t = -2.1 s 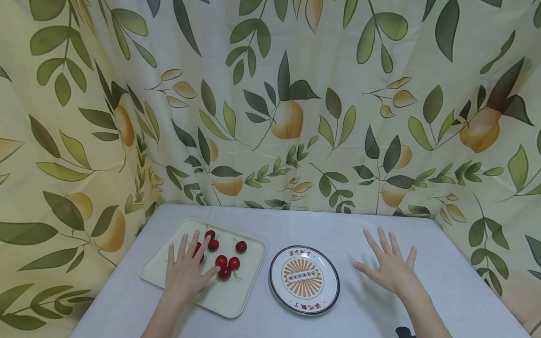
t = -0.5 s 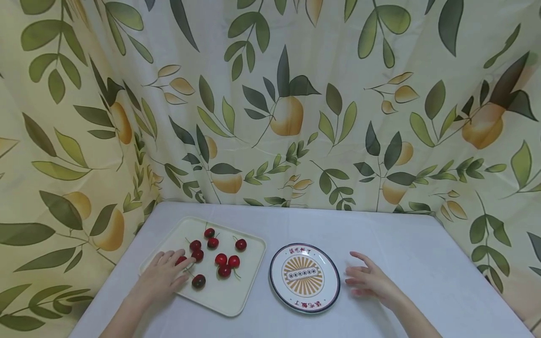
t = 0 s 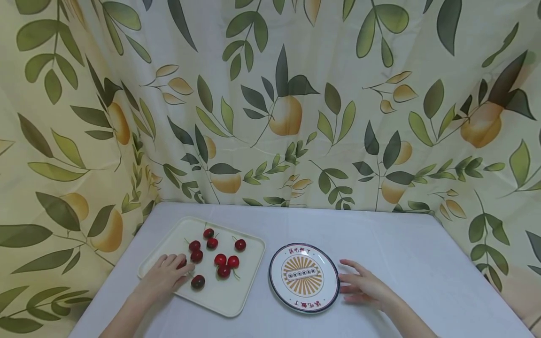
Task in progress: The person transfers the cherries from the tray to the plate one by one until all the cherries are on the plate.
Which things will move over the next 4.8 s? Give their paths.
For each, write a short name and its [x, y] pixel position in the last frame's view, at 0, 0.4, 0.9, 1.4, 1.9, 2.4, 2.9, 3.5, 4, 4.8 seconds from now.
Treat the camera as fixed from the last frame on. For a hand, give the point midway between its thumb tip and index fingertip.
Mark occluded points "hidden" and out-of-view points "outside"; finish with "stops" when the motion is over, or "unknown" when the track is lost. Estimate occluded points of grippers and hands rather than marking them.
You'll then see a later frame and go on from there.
dark red cherry: [198, 282] [198, 282] [198, 282] [202, 276] [211, 268] [245, 255] [281, 250] [303, 251] [315, 257] [315, 260]
left hand: [201, 273] [199, 275] [198, 277] [199, 276] [209, 270] [239, 256] [276, 250] [299, 250] [311, 253] [312, 258]

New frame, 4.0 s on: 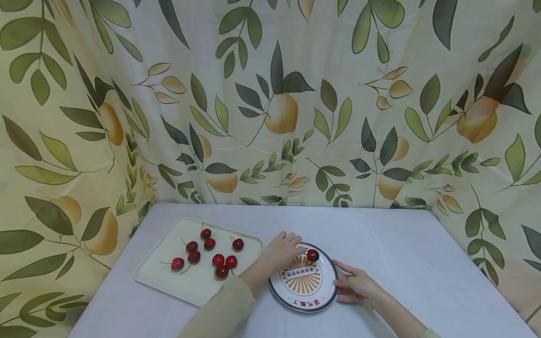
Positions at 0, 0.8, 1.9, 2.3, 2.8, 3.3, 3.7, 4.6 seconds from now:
red cherry: [238, 244] [238, 244] [238, 244] [238, 244] [238, 244] [238, 244] [238, 243] [261, 236]
left hand: [310, 252] [311, 256] [290, 239] [252, 231] [242, 236] [240, 239] [238, 240] [261, 233]

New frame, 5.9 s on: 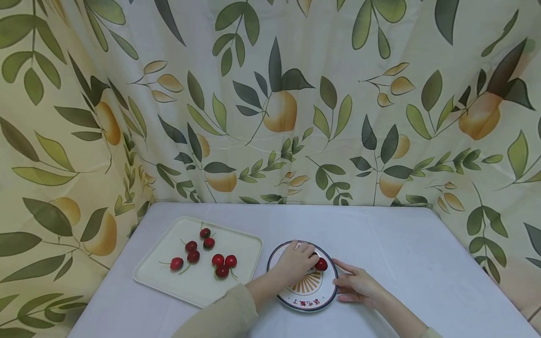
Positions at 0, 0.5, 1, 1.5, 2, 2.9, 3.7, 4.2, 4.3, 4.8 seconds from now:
left hand: [324, 264] [323, 266] [320, 268] [318, 265] [294, 249] [208, 244] [174, 265] stops

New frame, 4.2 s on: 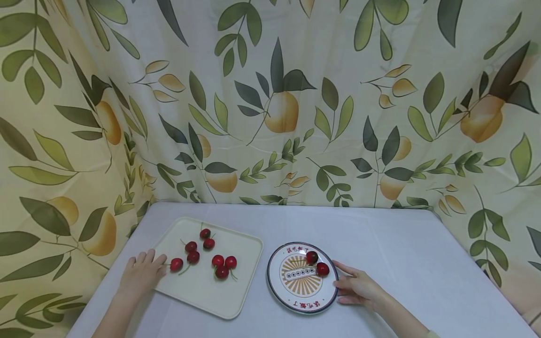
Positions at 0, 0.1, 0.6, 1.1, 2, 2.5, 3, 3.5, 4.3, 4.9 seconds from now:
bright red cherry: [176, 265] [176, 265] [176, 266] [186, 253] [269, 251] [305, 264] [324, 280] stops
left hand: [175, 266] [174, 265] [176, 264] [183, 254] [265, 252] [302, 263] [321, 278] [322, 279] [319, 279] [307, 265]

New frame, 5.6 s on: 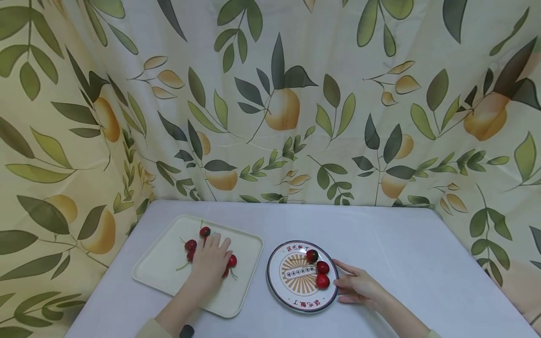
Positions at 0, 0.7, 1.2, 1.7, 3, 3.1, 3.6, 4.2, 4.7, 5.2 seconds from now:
red cherry: [190, 256] [190, 256] [190, 256] [192, 256] [251, 238] [263, 238] [293, 244] [301, 250] stops
left hand: [239, 248] [195, 258] [191, 264] [193, 263] [247, 244] [258, 243] [289, 247] [299, 251] stops

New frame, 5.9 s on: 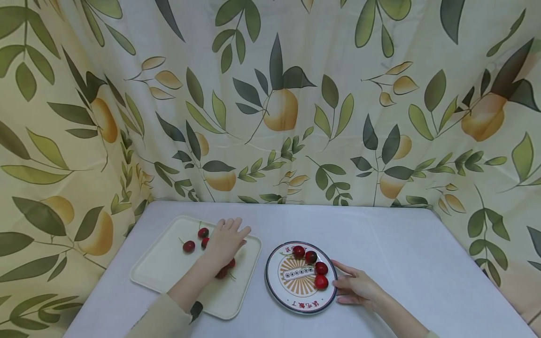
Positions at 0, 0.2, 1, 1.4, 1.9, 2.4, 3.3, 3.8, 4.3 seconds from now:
red cherry: [188, 246] [188, 246] [188, 246] [188, 246] [188, 246] [190, 237] [254, 229] [290, 247] [302, 260]
left hand: [257, 236] [235, 233] [191, 240] [187, 245] [188, 247] [193, 242] [249, 234] [287, 250] [299, 260]

